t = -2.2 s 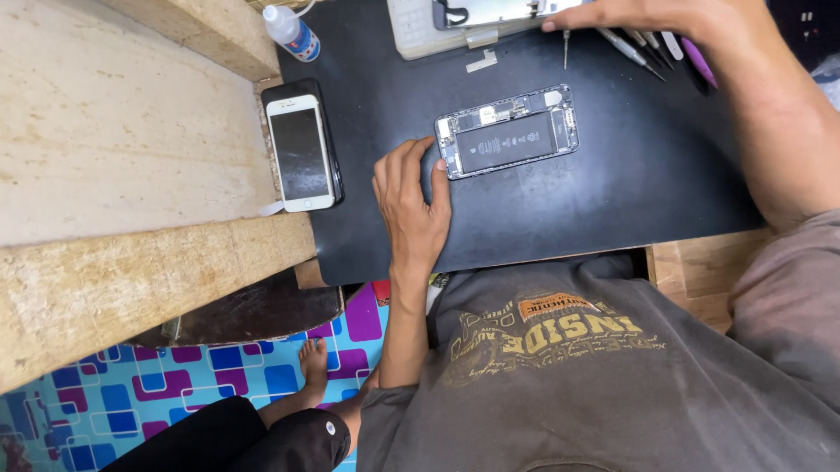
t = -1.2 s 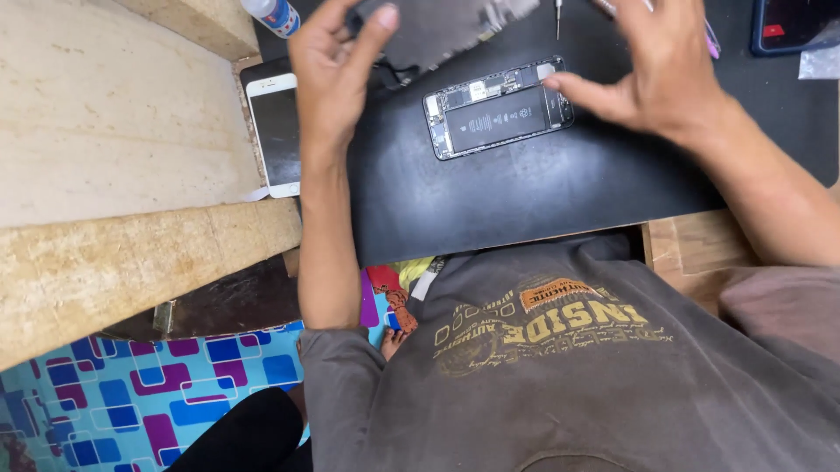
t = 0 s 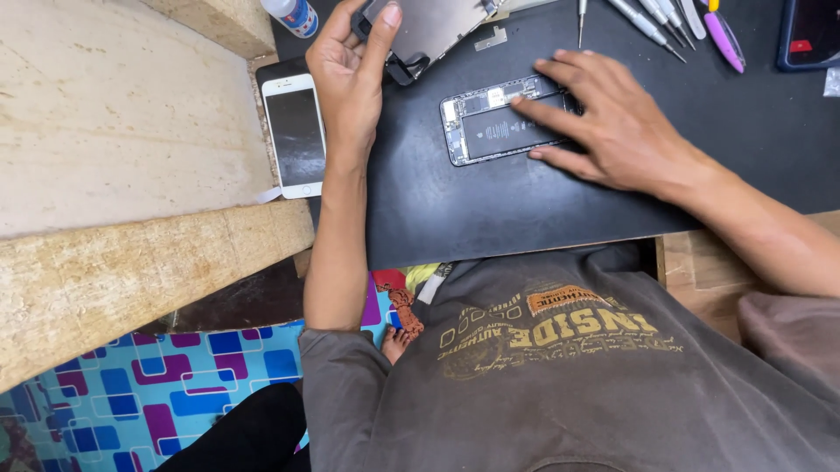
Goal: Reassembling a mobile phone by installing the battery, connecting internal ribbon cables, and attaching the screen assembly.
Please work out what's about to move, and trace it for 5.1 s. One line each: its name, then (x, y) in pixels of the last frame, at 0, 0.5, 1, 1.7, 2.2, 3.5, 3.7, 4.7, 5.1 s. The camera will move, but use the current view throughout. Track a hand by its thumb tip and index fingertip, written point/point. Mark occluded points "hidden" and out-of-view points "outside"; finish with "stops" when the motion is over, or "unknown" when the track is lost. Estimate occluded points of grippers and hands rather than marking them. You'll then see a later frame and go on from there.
phone screen assembly: (430, 26) (454, 21) (495, 41) (496, 43) (493, 46) (510, 55) stops
left hand: (393, 12)/outside (407, 17)/(404, 1) (447, 43)/(443, 25) (451, 46)/(450, 29) (449, 48)/(447, 30) (467, 55)/(466, 42) stops
right hand: (529, 157)/(513, 101) (546, 162)/(560, 97) (532, 153)/(542, 79) (527, 148)/(532, 69) (530, 142)/(534, 72) (535, 137)/(540, 94) stops

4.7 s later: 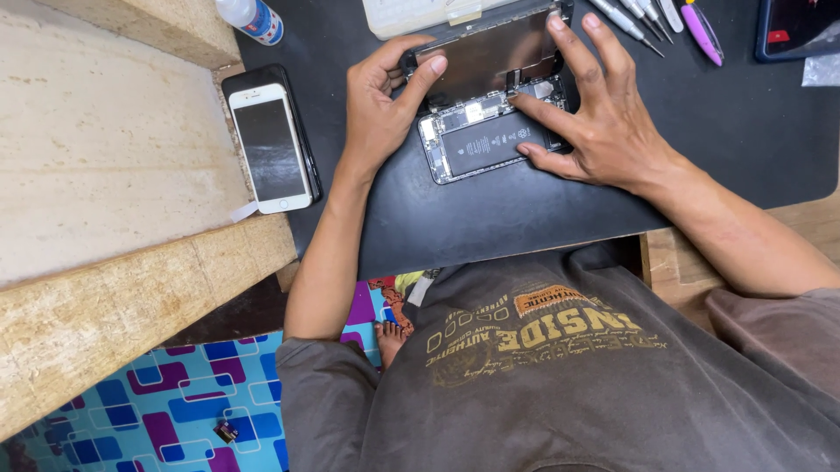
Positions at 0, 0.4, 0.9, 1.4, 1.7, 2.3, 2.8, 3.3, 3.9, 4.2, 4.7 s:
left hand: (442, 62)/(441, 48) (442, 62)/(441, 48) (443, 62)/(442, 49) (442, 65)/(441, 49) (443, 65)/(442, 50) (443, 68)/(443, 51) (444, 68)/(446, 52) (447, 69)/(447, 56) (445, 69)/(446, 55) (446, 70)/(448, 56) (448, 78)/(450, 65)

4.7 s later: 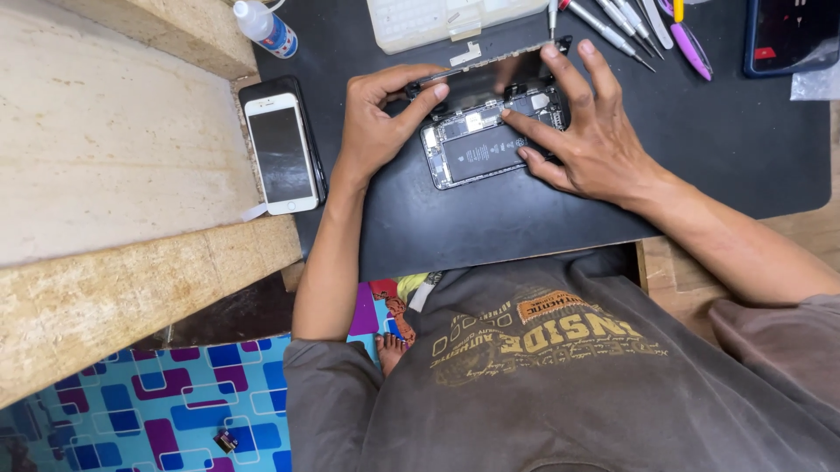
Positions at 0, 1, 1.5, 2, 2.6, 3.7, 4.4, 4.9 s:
phone screen assembly: (488, 79) (498, 95) (502, 96) (498, 101) (498, 105) (496, 103) (495, 97) (486, 86)
small L-shaped metal bracket: (467, 55) (467, 55) (467, 55) (467, 55) (471, 57) (472, 41) outside (455, 141)
left hand: (446, 87)/(448, 75) (450, 123)/(456, 94) (446, 129)/(447, 111) (450, 135)/(449, 114) (451, 136)/(448, 115) (448, 133)/(446, 115) (439, 123)/(443, 111) (421, 103)/(422, 122)
right hand: (519, 144)/(506, 112) (565, 79)/(565, 70) (604, 75)/(586, 54) (497, 49)/(491, 41) (485, 61)/(485, 43) (491, 40)/(488, 35) outside/(576, 12) (480, 138)/(473, 130)

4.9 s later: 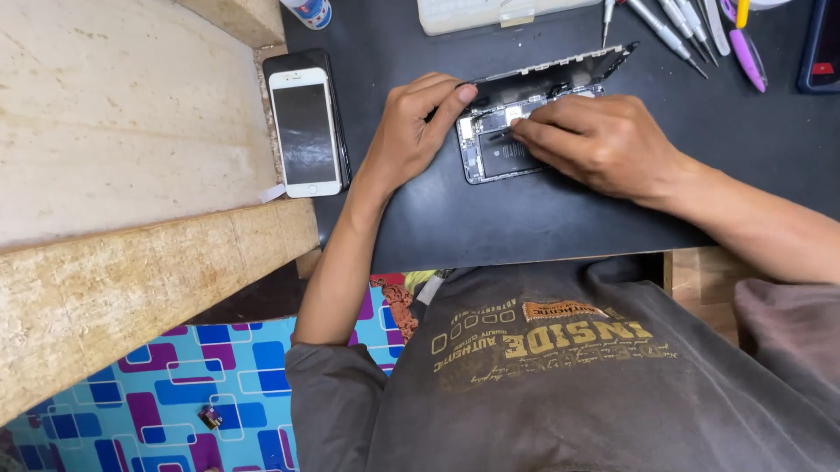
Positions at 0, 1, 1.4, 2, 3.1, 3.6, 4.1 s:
phone screen assembly: (541, 79) (552, 99) (549, 82) (542, 79) stops
small L-shaped metal bracket: (500, 135) (616, 52) (645, 76) stops
left hand: (470, 92)/(464, 112) (486, 123)/(495, 107) (476, 103)/(486, 102) (471, 98)/(467, 116) (470, 98)/(456, 120) (469, 98)/(454, 122) (468, 98)/(462, 118)
right hand: (526, 134)/(518, 125) (642, 55)/(648, 64) (652, 63)/(688, 71) (490, 111)/(489, 122) (484, 118)/(485, 125) (483, 119)/(483, 124) (482, 121)/(479, 121)

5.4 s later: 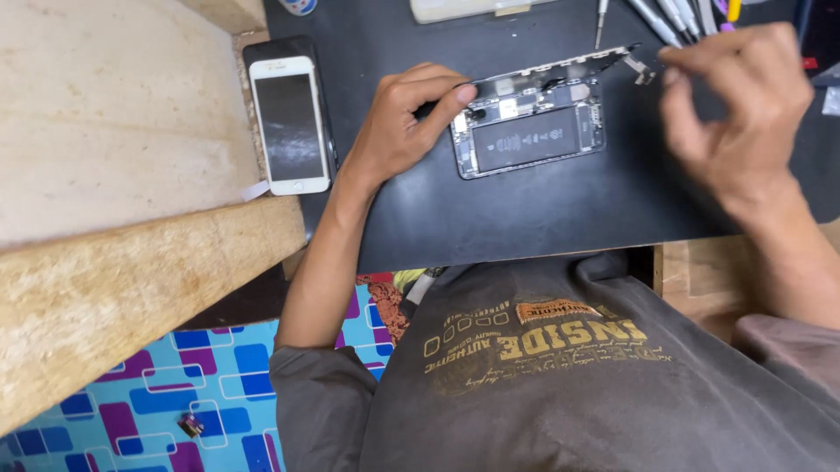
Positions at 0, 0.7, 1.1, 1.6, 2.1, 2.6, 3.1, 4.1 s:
small L-shaped metal bracket: (640, 71) (637, 66) (640, 74) (563, 112) (541, 101) (539, 102) (534, 104) (542, 102)
left hand: (470, 94)/(472, 105) (469, 89)/(475, 97) (476, 97)/(486, 91) stops
right hand: (671, 69)/(661, 63) (642, 81)/(651, 65) (652, 89)/(659, 83) (576, 114)/(576, 107) (553, 97)/(550, 103) (551, 111)/(547, 104) (544, 125)/(540, 109) (581, 122)/(575, 97)

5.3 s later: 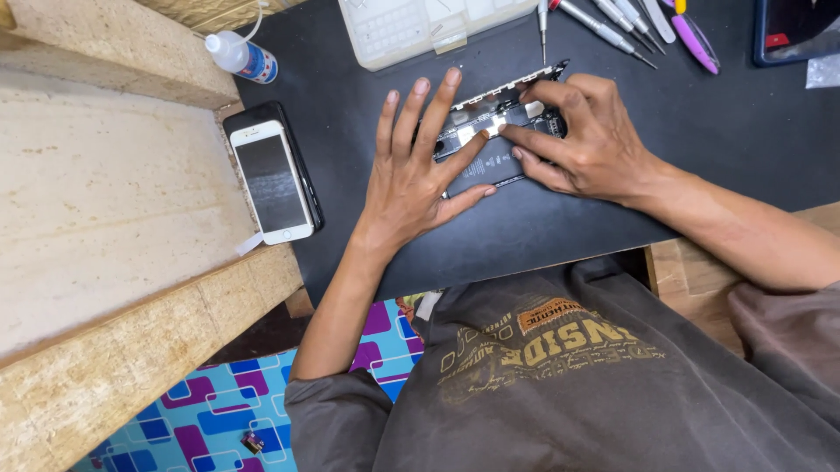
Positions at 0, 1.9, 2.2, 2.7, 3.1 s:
silver screwdriver with blue cap: (618, 18) hidden outside outside outside
left hand: (506, 184)/(491, 129) (507, 202)/(491, 126) stops
right hand: (512, 143)/(503, 126) outside outside outside/(482, 2) (496, 6)/(478, 12)

